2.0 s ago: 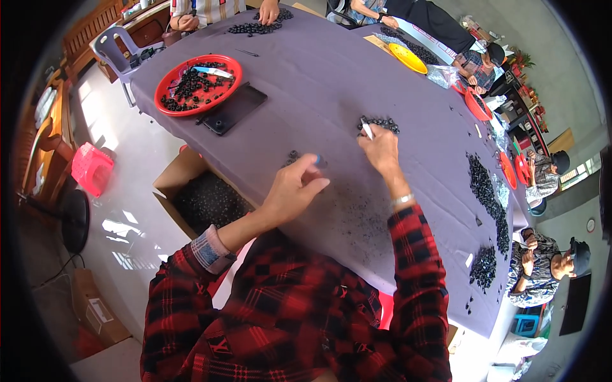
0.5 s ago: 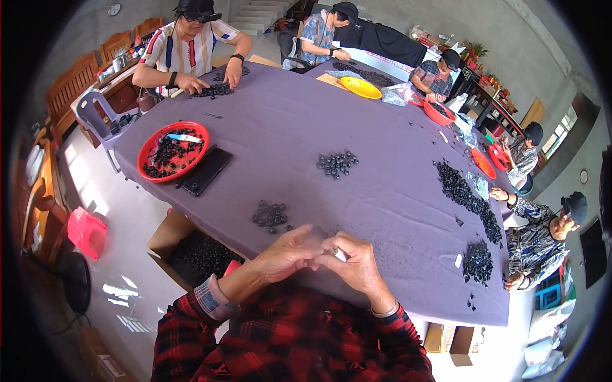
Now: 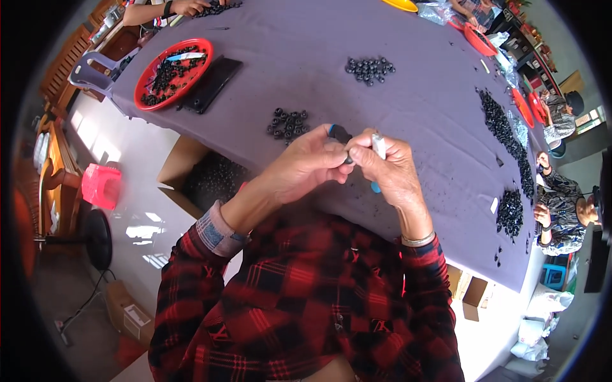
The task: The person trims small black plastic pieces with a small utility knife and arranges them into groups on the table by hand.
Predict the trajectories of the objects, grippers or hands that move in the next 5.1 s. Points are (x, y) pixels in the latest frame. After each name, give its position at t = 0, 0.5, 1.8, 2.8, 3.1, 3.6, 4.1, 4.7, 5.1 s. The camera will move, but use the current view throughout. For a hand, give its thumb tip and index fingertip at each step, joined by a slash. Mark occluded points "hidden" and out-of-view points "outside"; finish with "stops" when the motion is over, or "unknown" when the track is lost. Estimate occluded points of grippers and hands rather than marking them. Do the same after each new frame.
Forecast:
small white and blue utility knife: (379, 151) (367, 179) (388, 171) (405, 67) (394, 61) (364, 72) (368, 113) (341, 71) (351, 108)
small bunch of black plastic pieces: (288, 125) (288, 125) (304, 126) hidden hidden hidden hidden hidden hidden
larger bunch of black plastic pieces: (370, 70) (370, 70) (370, 70) (370, 70) (370, 70) (355, 82) (348, 106) (359, 112) (349, 125)
left hand: (346, 152)/(349, 138) (340, 159)/(348, 131) (325, 146)/(316, 115) (190, 165)/(184, 159) (206, 169)/(198, 165) (219, 175)/(212, 169) (220, 172)/(214, 166) (220, 170)/(213, 168) (229, 158)/(221, 153)
right hand: (357, 147)/(351, 152) (353, 183)/(359, 166) (376, 174)/(386, 172) (396, 70)/(404, 70) (382, 61)/(394, 64) (353, 73)/(365, 72) (359, 113)/(369, 109) (335, 76)/(343, 72) (346, 110)/(354, 105)

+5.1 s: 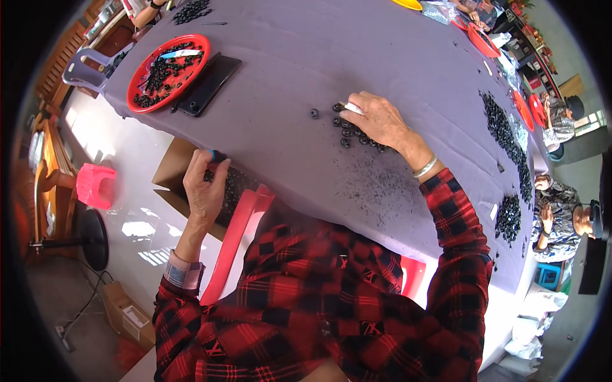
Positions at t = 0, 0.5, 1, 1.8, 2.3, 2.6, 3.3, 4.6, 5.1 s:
small white and blue utility knife: (355, 109) (421, 135) (413, 122) (390, 183) (402, 178) (380, 184) (411, 158) (391, 168) (394, 195)
larger bunch of black plastic pieces: (356, 132) (374, 140) stops
small black plastic piece: (314, 114) (314, 114) (335, 134) (370, 171) (365, 173) (365, 167) (372, 178) hidden (299, 133)
left hand: (227, 161)/(219, 156) (297, 127)/(295, 104) (327, 121)/(327, 114) (362, 166)/(367, 152) (364, 168)/(368, 151) (362, 161)/(364, 145) (365, 178)/(374, 155) (323, 140)/(318, 122) (367, 182)/(365, 171)
right hand: (349, 111)/(357, 105) (408, 146)/(420, 139) (395, 133)/(398, 125) (363, 178)/(370, 164) (380, 175)/(379, 162) (366, 186)/(373, 168) (402, 160)/(397, 153) (377, 168)/(384, 158) (364, 194)/(370, 181)

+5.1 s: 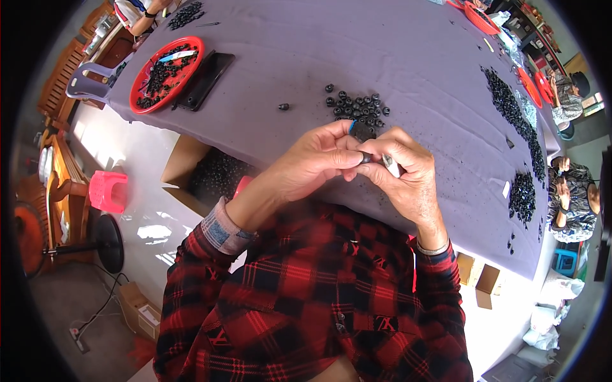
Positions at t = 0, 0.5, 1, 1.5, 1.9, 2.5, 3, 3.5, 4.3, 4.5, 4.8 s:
small white and blue utility knife: (391, 165) (400, 154) (376, 162) (372, 154) (391, 154) (412, 139) (375, 134) (390, 171) (402, 151) (387, 160) (373, 165)
small black plastic piece: (366, 158) (365, 164) (358, 147) (355, 144) (361, 156) hidden hidden (282, 98) stops
small black plastic piece: hidden hidden hidden hidden hidden hidden hidden (362, 162) (363, 167) (355, 153) (354, 152)
left hand: (360, 153)/(359, 143) (359, 154)/(364, 137) (351, 140)/(360, 118) (350, 140)/(352, 125) (357, 150)/(359, 133) (323, 145)/(321, 129) (307, 117)/(298, 100) (357, 152)/(362, 133) (358, 157)/(366, 132) (350, 147)/(354, 125) (347, 144)/(346, 129)
right hand: (360, 168)/(364, 152) (365, 160)/(365, 155) (360, 165)/(368, 147) (359, 157)/(361, 145) (371, 156)/(372, 142) (397, 142)/(404, 146) (365, 137)/(373, 128) (356, 175)/(366, 155) (369, 154)/(371, 157) (369, 162)/(375, 148) (360, 169)/(364, 154)

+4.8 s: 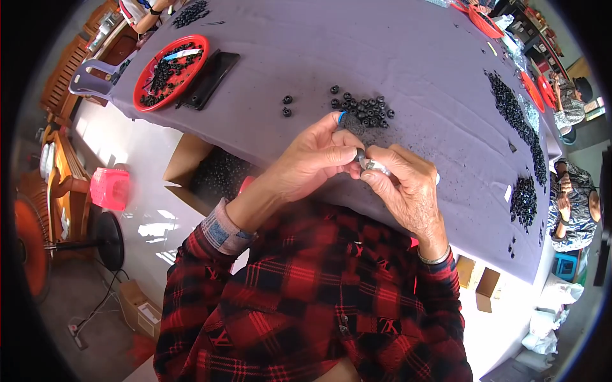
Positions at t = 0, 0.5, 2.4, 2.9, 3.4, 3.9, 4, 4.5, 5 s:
small white and blue utility knife: (378, 167) (409, 141) (389, 159) (392, 157) (370, 167) (370, 167) (367, 168) (370, 166) (388, 168)
small black plastic piece: (360, 155) (369, 175) hidden hidden hidden hidden hidden hidden hidden
small black plastic piece: hidden hidden (363, 157) (359, 163) (354, 151) (355, 152) (354, 151) (354, 154) (357, 171)
left hand: (353, 146)/(352, 131) (367, 173)/(369, 147) (357, 151)/(362, 133) (355, 155)/(360, 141) (349, 144)/(351, 132) (348, 145)/(358, 137) (348, 143)/(353, 139) (347, 146)/(354, 140) (356, 166)/(358, 154)
right hand: (365, 171)/(370, 157) (394, 148)/(393, 140) (357, 165)/(362, 149) (360, 165)/(362, 158) (359, 172)/(364, 153) (361, 172)/(366, 153) (361, 174)/(365, 155) (360, 172)/(365, 154) (369, 173)/(373, 156)

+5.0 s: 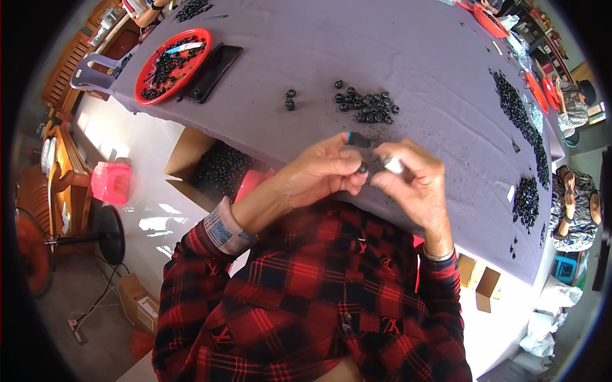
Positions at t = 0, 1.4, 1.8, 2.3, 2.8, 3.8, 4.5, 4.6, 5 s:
small white and blue utility knife: (393, 165) (381, 151) (389, 146) (372, 157) (388, 136) (385, 118) (388, 154) (389, 154) (388, 160)
small black plastic piece: hidden (359, 146) (360, 153) (358, 142) (373, 177) hidden (309, 108) stops
left hand: (361, 162)/(363, 150) (354, 141)/(358, 130) (355, 146)/(360, 132) (351, 133)/(356, 123) (367, 165)/(374, 151) (312, 114)/(306, 103) (361, 148)/(361, 140) (360, 148)/(361, 138) (358, 154)/(362, 138)
right hand: (374, 170)/(378, 152) (359, 154)/(362, 141) (357, 161)/(360, 150) (366, 161)/(369, 142) (382, 140)/(381, 129) (378, 124)/(385, 117) (363, 159)/(365, 144) (360, 160)/(365, 146) (357, 164)/(366, 153)

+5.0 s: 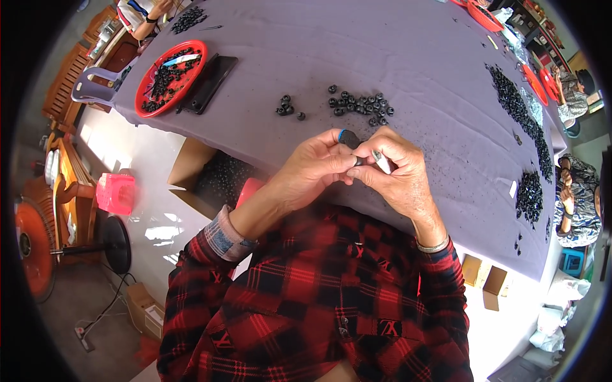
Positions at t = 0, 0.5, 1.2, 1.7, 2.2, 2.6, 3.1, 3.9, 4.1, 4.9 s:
small white and blue utility knife: (382, 161) (389, 154) (365, 160) (401, 150) (381, 174) (387, 119) (395, 127) (396, 160) (398, 154) (373, 157)
small black plastic piece: (359, 161) (357, 163) (350, 152) (357, 160) (353, 183) hidden hidden hidden hidden hidden
small black plastic piece: hidden hidden hidden hidden hidden hidden (366, 128) (367, 156) (362, 160) (359, 148)
left hand: (352, 158)/(356, 141) (353, 157)/(353, 144) (343, 146)/(347, 135) (355, 155)/(353, 139) (356, 178)/(361, 163) (306, 121)/(299, 113) (338, 123)/(337, 101) (360, 150)/(361, 136) (358, 152)/(356, 139) (350, 142)/(357, 129)
right hand: (352, 167)/(359, 156) (360, 162)/(356, 159) (357, 167)/(358, 152) (380, 161)/(381, 144) (359, 176)/(359, 181) (382, 125)/(382, 115) (370, 135)/(367, 125) (361, 163)/(366, 152) (364, 163)/(364, 157) (362, 163)/(365, 149)

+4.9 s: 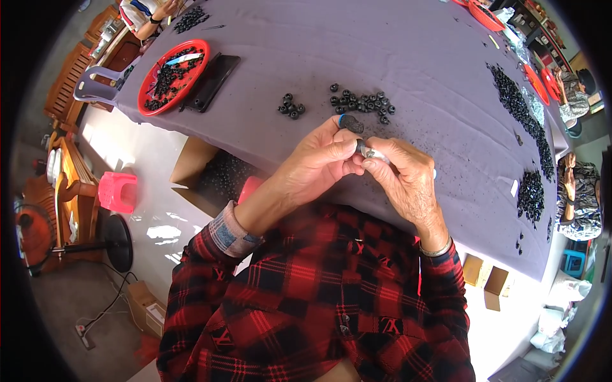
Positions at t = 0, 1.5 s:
small white and blue utility knife: (375, 155) (386, 119)
left hand: (352, 139)/(359, 127) (310, 124)/(303, 110)
right hand: (363, 161)/(367, 147) (380, 127)/(387, 118)

